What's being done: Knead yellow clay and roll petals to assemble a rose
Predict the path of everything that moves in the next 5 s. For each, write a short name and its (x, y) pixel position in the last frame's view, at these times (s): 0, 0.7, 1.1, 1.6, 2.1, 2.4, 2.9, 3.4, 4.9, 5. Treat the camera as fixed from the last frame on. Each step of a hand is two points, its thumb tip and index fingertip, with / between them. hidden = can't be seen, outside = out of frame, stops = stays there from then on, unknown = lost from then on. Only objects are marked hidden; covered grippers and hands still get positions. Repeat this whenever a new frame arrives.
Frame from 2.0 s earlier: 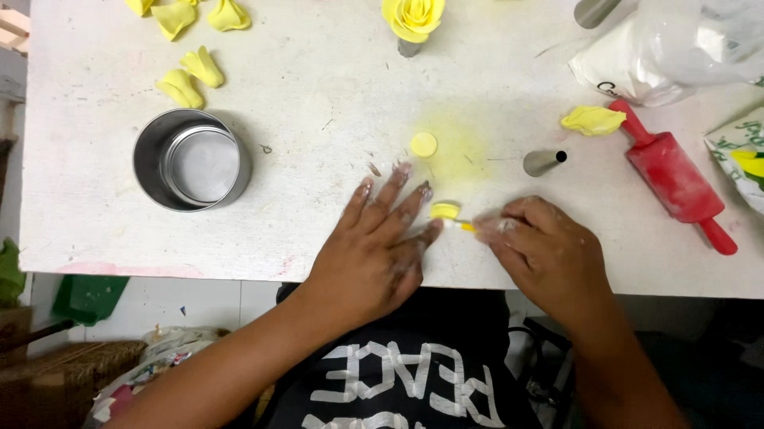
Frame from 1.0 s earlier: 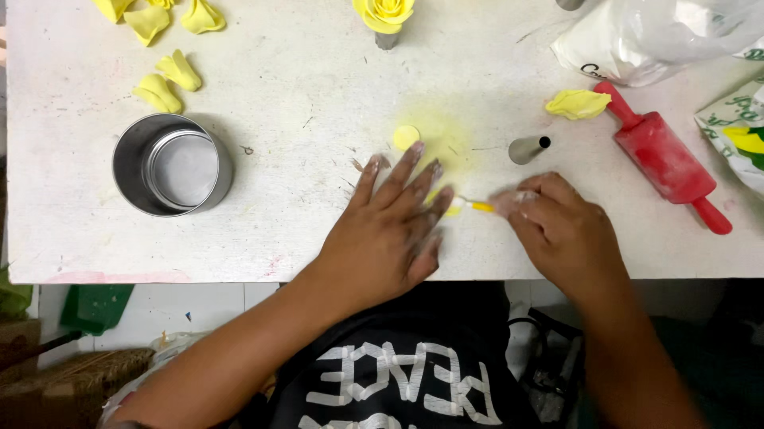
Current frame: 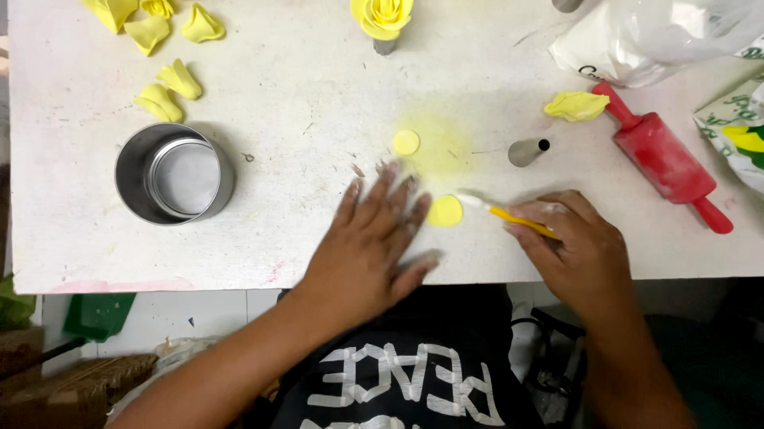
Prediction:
yellow-handled modeling tool: (509, 217) (492, 211) (485, 203) (486, 219) (490, 207) (474, 226) (528, 208) (467, 237) (487, 225) (488, 231)
flat yellow clay petal: (445, 211) (451, 213) (449, 211) (450, 214) (452, 211) (448, 200) (451, 172) stops
flat yellow clay petal: (406, 143) (406, 143) (406, 143) (406, 143) (406, 143) (406, 143) (409, 185) (413, 228) (429, 223) (430, 223)
left hand: (438, 266)/(431, 195) (455, 244)/(457, 179) (447, 235)/(451, 173) (452, 253)/(460, 190) (455, 239)/(464, 180) (437, 266)/(448, 214) (438, 179)/(429, 105) (409, 270)/(405, 204) (422, 252)/(426, 200) (420, 252)/(425, 187)
right hand: (512, 224)/(517, 210) (508, 209)/(499, 194) (502, 215)/(491, 194) (504, 231)/(504, 224) (508, 219)/(498, 196) (489, 244)/(487, 235) (527, 216)/(536, 196) (481, 247)/(481, 232) (495, 237)/(499, 219) (495, 239)/(497, 224)

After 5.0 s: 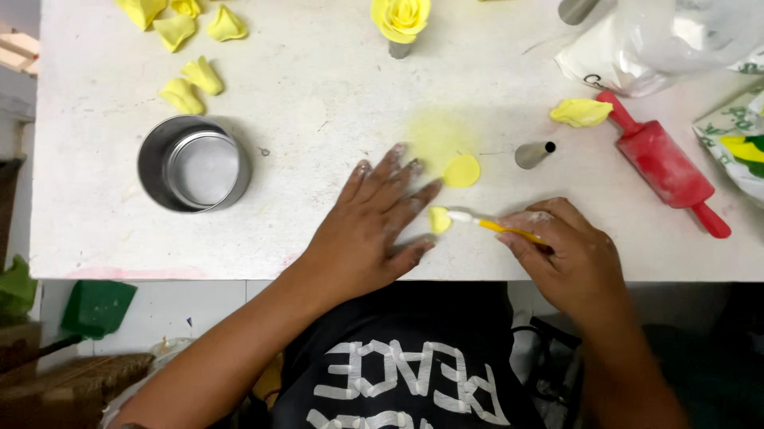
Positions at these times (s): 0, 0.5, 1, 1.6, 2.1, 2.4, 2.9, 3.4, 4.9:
yellow-handled modeling tool: (497, 228) (474, 206) (473, 199) (463, 228) (454, 231) (464, 234) (470, 233) (472, 214) (585, 201)
flat yellow clay petal: (439, 219) (438, 210) (432, 210) (434, 211) (434, 213) (437, 215) (433, 213) (434, 219) (421, 172)
left hand: (431, 245)/(438, 183) (440, 243)/(443, 191) (435, 237)/(432, 180) (428, 288)/(427, 216) (423, 281)/(422, 218) (425, 267)/(433, 202) (440, 277)/(445, 214) (439, 269)/(439, 197) (420, 189)/(428, 146)
right hand: (504, 236)/(505, 221) (487, 211)/(480, 202) (487, 193)/(480, 187) (479, 239)/(472, 225) (469, 247)/(468, 236) (476, 244)/(477, 230) (492, 252)/(485, 247) (488, 225)/(489, 218) (468, 239)/(462, 192)

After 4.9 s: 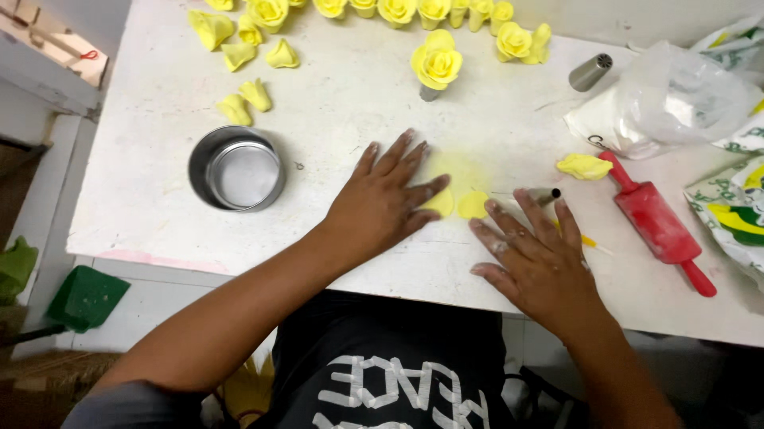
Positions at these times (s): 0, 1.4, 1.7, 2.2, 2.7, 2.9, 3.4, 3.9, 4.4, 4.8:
flat yellow clay petal: (473, 205) (470, 204) (472, 202) (471, 200) (470, 203) (470, 206) (482, 203) (482, 203) (491, 210) (488, 210)
left hand: (436, 216)/(447, 179) (438, 244)/(438, 186) (433, 243)/(433, 187) (429, 250)/(438, 200) (423, 241)/(429, 194) (421, 256)/(437, 206) (480, 259)/(484, 202) (470, 258)/(475, 199) (483, 258)/(490, 212) (489, 268)/(496, 226)
right hand: (474, 267)/(474, 223) (479, 211)/(451, 193) (477, 212)/(453, 194) (477, 214)/(452, 195) (477, 213)/(453, 194) (481, 210)/(459, 188) (518, 209)/(492, 201) (514, 214)/(495, 203) (519, 212)/(496, 204) (521, 211)/(495, 202)

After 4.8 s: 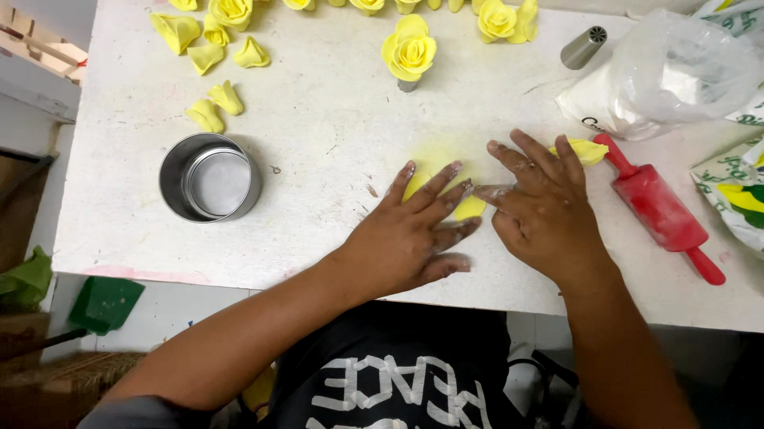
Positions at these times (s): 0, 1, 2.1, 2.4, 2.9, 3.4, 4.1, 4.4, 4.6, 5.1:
flat yellow clay petal: (468, 205) (446, 219) (466, 304) (472, 299) (455, 136) (495, 117) (506, 109) (510, 105) (504, 113) (502, 123)
large yellow clay rose: (408, 51) (408, 51) (408, 51) (408, 51) (408, 51) (408, 51) (409, 50) (425, 80) (455, 134) (461, 136)
left hand: (470, 267)/(478, 222) (470, 302)/(501, 257) (453, 311)/(470, 281) (469, 313)/(464, 308) (450, 155)/(444, 143) (388, 101)/(358, 39) (418, 81)/(409, 43) (415, 108)/(418, 70) (438, 141)/(447, 110) (451, 147)/(449, 114)
right hand: (505, 204)/(477, 195) (456, 263)/(409, 184) (501, 126)/(503, 96) (490, 130)/(494, 98) (516, 107)/(456, 100) (590, 80)/(518, 68) (592, 74)/(536, 58) (598, 76)/(542, 51) (580, 81)/(525, 60) (565, 93)/(515, 64)

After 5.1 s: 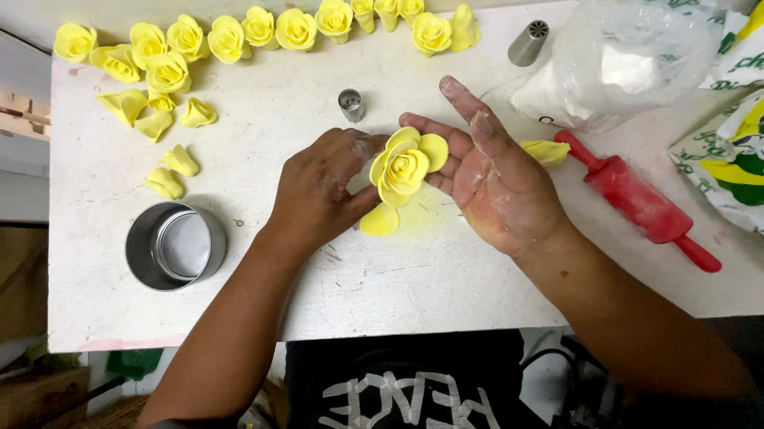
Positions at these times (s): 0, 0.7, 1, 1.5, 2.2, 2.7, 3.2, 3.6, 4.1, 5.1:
flat yellow clay petal: (432, 153) (432, 156) (430, 164) (433, 167) (350, 161) (351, 183) (357, 198) (368, 223) (360, 207) (371, 224)
large yellow clay rose: (400, 168) (395, 164) (403, 181) (406, 181) (316, 170) (318, 188) (320, 202) (327, 217) (320, 201) (331, 210)
left hand: (395, 177)/(386, 146) (389, 173)/(381, 146) (396, 184)/(402, 153) (396, 183)/(399, 151) (357, 206)/(333, 159) (366, 219)/(337, 185) (360, 223)/(348, 186) (368, 260)/(359, 220) (371, 239)/(354, 201) (363, 244)/(356, 230)
right hand: (483, 118)/(445, 83) (440, 154)/(450, 81) (433, 159)/(447, 79) (438, 183)/(452, 75) (357, 185)/(362, 142) (350, 195)/(346, 163) (365, 204)/(376, 125) (366, 211)/(352, 83) (362, 223)/(348, 84) (374, 202)/(323, 103)

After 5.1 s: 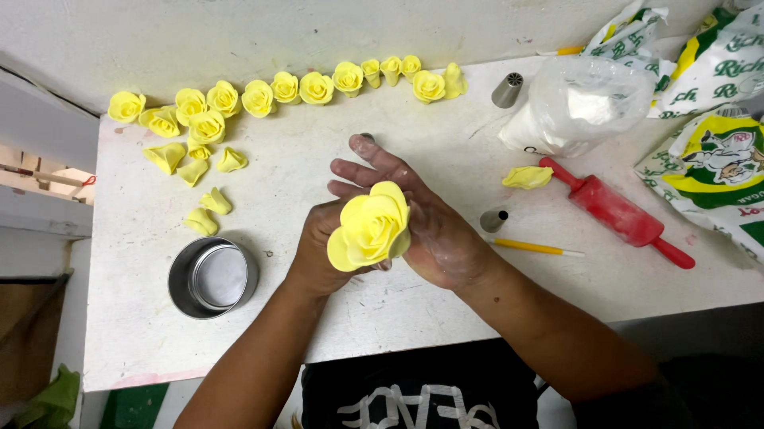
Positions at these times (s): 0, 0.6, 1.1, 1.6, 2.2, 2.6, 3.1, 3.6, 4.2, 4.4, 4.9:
flat yellow clay petal: (401, 238) (396, 212) hidden hidden hidden hidden hidden hidden hidden hidden hidden
flat yellow clay petal: (397, 247) (397, 247) (397, 247) (391, 249) (398, 254) (398, 258) (405, 183) (419, 179) (418, 179) (418, 175) (398, 161)
large yellow clay rose: (370, 228) (365, 216) (316, 127) (334, 139) (339, 142) (336, 139) (346, 144) (377, 161) (386, 166) (387, 166) (381, 160)
left hand: (393, 257)/(385, 247) (399, 246)/(378, 215) (344, 163)/(326, 134) (356, 172)/(339, 145) (363, 174)/(342, 145) (358, 168)/(348, 149) (369, 174)/(357, 156) (382, 187)/(367, 167) (389, 192)/(374, 178) (391, 193)/(379, 179) (397, 188)/(392, 167)
right hand: (414, 213)/(357, 146) (404, 221)/(372, 133) (408, 247)/(398, 217) (411, 255)/(398, 233) (410, 246)/(411, 236) (411, 247)/(410, 246) (419, 166)/(418, 157) (416, 150)/(414, 132) (408, 146)/(404, 126) (409, 147)/(407, 122) (412, 159)/(409, 139)

